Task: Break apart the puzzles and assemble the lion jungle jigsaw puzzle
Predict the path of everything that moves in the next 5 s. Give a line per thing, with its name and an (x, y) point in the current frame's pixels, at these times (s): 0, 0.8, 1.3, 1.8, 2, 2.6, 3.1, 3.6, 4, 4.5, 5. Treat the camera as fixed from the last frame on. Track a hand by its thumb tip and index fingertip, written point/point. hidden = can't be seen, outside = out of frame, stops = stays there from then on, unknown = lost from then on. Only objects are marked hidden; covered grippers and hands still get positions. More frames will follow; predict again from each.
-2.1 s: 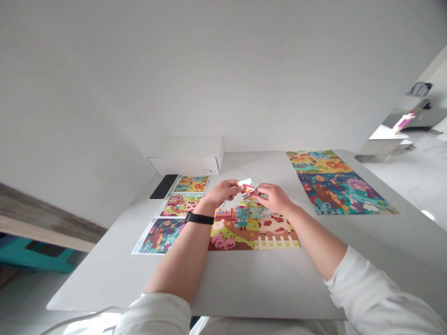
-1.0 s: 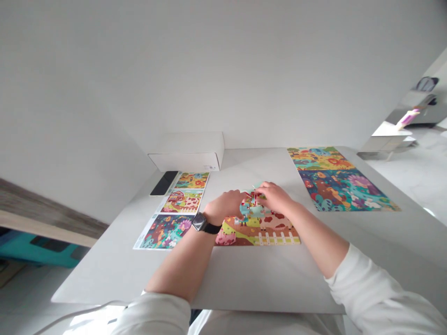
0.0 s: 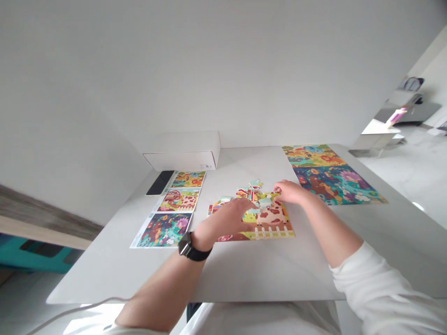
farm jigsaw puzzle pieces: (254, 214) (247, 213) (248, 208) (251, 212) (252, 213) (251, 208) (250, 209) (249, 210) (248, 209) (249, 214) (243, 209)
left hand: (250, 227)/(256, 208) (265, 239)/(276, 224) (265, 235)/(273, 226) (253, 208)/(251, 201) (253, 207)/(252, 205) (257, 206)/(258, 207) (267, 220)/(268, 211) (279, 226)/(279, 221) (271, 217)/(273, 215) (249, 198)/(253, 198) (226, 208)/(224, 191)
right hand: (276, 199)/(273, 193) (273, 198)/(272, 193) (269, 189)/(268, 182) (256, 195)/(255, 191) (257, 195)/(257, 191) (278, 207)/(275, 197) (284, 222)/(274, 206) (285, 203)/(282, 197) (278, 206)/(279, 201) (280, 198)/(280, 193) (270, 217)/(269, 206)

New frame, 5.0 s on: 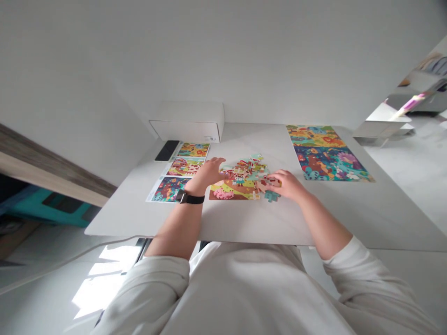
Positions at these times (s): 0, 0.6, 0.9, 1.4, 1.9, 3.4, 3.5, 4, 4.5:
left hand: (228, 177)/(226, 162) (224, 200)/(228, 183) (221, 192)/(223, 192) (221, 192)/(223, 176) (222, 173)/(217, 172) (237, 190)/(244, 168) (238, 190)/(244, 169) (236, 187)/(242, 170) (235, 170)/(238, 162)
right hand: (267, 188)/(266, 179) (241, 201)/(236, 189) (235, 199)/(233, 188) (246, 173)/(239, 167) (232, 194)/(227, 189) (248, 177)/(246, 173) (246, 177)/(244, 170) (244, 175)/(242, 173) (249, 163)/(248, 164)

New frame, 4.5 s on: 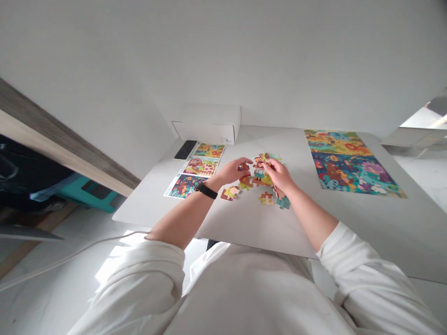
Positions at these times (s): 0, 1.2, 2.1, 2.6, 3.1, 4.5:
left hand: (249, 172)/(252, 164) (255, 171)/(252, 170) (266, 181)/(268, 176) (238, 173)/(240, 162) (247, 161)/(247, 154) (242, 167)/(240, 166)
right hand: (263, 166)/(262, 167) (266, 165)/(267, 166) (278, 167)/(278, 167) (271, 172)/(269, 169) (260, 175)/(259, 168) (266, 175)/(262, 173)

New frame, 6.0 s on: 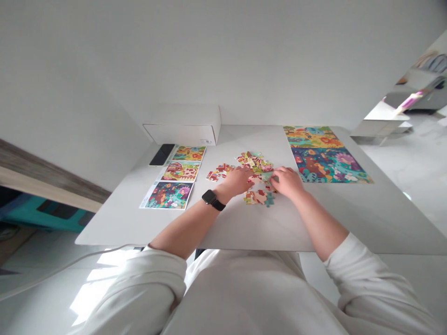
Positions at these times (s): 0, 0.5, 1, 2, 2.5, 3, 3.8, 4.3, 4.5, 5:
left hand: (252, 183)/(254, 177) (252, 184)/(251, 178) (248, 186)/(254, 180) (253, 192)/(254, 180) (255, 182)/(257, 177) (253, 179)/(253, 178) (251, 179)/(250, 179) (239, 172)/(237, 162) (246, 177)/(243, 163) (243, 173)/(241, 161)
right hand: (270, 179)/(270, 177) (262, 176)/(260, 171) (259, 178)/(259, 177) (259, 178)/(258, 175) (262, 167)/(265, 167) (264, 165)/(266, 164) (266, 166)/(265, 165) (258, 165)/(256, 157) (251, 165)/(248, 155) (258, 179)/(252, 170)

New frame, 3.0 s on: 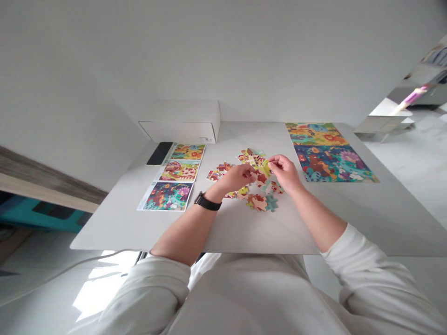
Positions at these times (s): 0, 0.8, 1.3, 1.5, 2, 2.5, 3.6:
left hand: (255, 179)/(255, 177) (253, 178)/(252, 179) (240, 171)/(238, 161) (247, 176)/(244, 162) (244, 172)/(242, 159) (232, 168)/(231, 159) (266, 223)/(272, 203)
right hand: (267, 164)/(268, 163) (269, 165)/(267, 163) (260, 163)/(258, 156) (253, 163)/(249, 154) (259, 178)/(254, 169) (258, 162)/(253, 158) (278, 178)/(272, 171)

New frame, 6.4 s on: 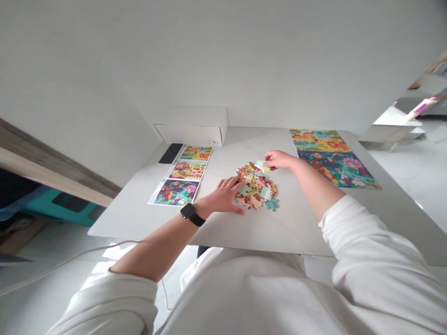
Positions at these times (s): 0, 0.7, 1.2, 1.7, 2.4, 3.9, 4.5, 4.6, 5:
farm jigsaw puzzle pieces: (254, 186) (254, 187) (254, 183) (255, 183) (256, 184) (252, 173) (250, 147) (250, 145) (248, 139)
left hand: (244, 212)/(246, 181) (254, 208)/(256, 188) (258, 202)/(258, 182) (256, 203)/(256, 181) (257, 202)/(257, 183) (252, 185)/(254, 164) (249, 156)/(251, 141) (249, 154)/(250, 140) (247, 144)/(247, 134)
right hand: (261, 168)/(262, 165) (274, 211)/(271, 201) (282, 183)/(279, 187) (256, 168)/(256, 164) (240, 167)/(248, 167) (255, 188)/(252, 167) (251, 156)/(250, 144) (250, 154)/(250, 142) (250, 148)/(250, 136)

